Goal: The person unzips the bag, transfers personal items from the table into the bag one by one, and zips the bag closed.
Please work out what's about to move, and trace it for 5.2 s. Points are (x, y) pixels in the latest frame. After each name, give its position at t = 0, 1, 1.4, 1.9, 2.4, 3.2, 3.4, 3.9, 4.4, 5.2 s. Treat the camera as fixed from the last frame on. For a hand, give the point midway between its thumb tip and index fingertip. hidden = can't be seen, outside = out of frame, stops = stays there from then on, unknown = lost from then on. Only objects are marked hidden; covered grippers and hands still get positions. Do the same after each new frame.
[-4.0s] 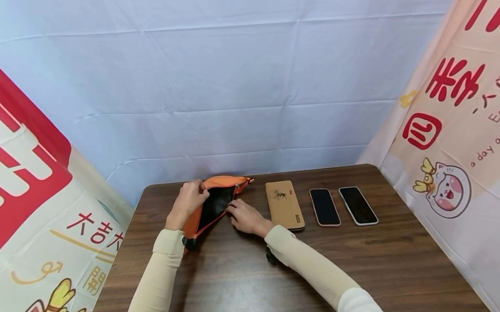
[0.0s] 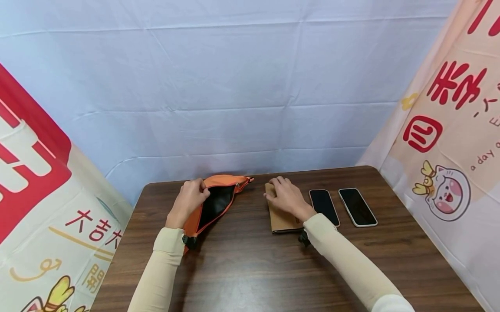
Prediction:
right hand: (273, 189) (284, 185) (288, 185) (291, 187) (291, 193) (290, 193) (291, 191) (289, 191) stops

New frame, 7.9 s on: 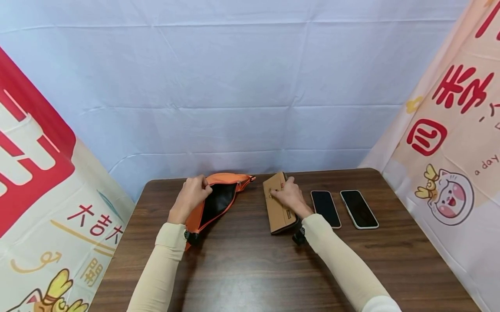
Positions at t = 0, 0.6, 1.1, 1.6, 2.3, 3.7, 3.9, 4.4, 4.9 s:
tan long wallet: (279, 203) (277, 203) (275, 202) (274, 202) (271, 202) (264, 203) (263, 203) (259, 205) (257, 206)
right hand: (286, 185) (283, 184) (282, 182) (280, 182) (276, 183) (269, 183) (267, 185) (263, 187) (262, 185)

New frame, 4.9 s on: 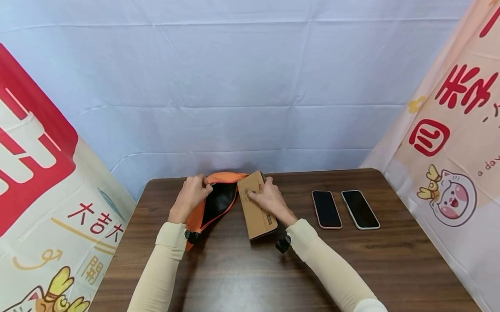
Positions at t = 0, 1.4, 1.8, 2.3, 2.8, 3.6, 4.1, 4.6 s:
tan long wallet: (257, 205) (249, 207) (246, 208) (243, 209) (241, 209) (240, 209) (239, 210) (236, 211)
right hand: (263, 185) (253, 189) (251, 188) (249, 190) (249, 188) (251, 188) (248, 188) (245, 190)

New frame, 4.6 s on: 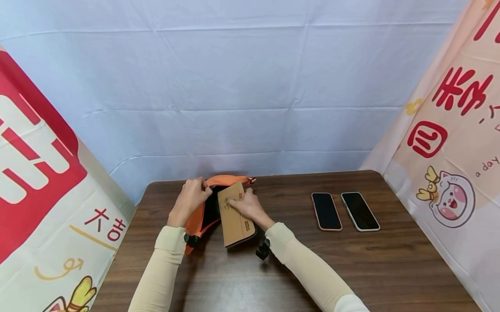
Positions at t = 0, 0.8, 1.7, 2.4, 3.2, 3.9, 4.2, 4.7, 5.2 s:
tan long wallet: (236, 214) (233, 216) (230, 218) (230, 218) (229, 216) (226, 213) (225, 212) stops
right hand: (245, 193) (240, 198) (236, 199) (234, 200) (233, 201) (234, 198) stops

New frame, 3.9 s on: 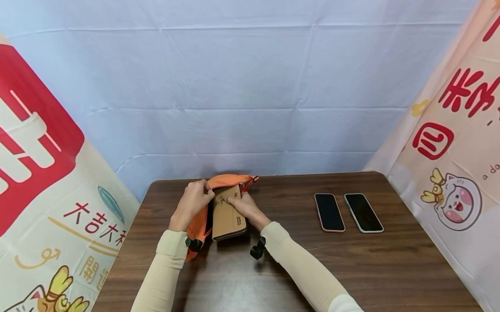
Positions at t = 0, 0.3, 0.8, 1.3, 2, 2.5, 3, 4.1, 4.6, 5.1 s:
left hand: (215, 193) (215, 193) (216, 193) (217, 193) (218, 195) (220, 196) (221, 198) (223, 196) (226, 196) (229, 197)

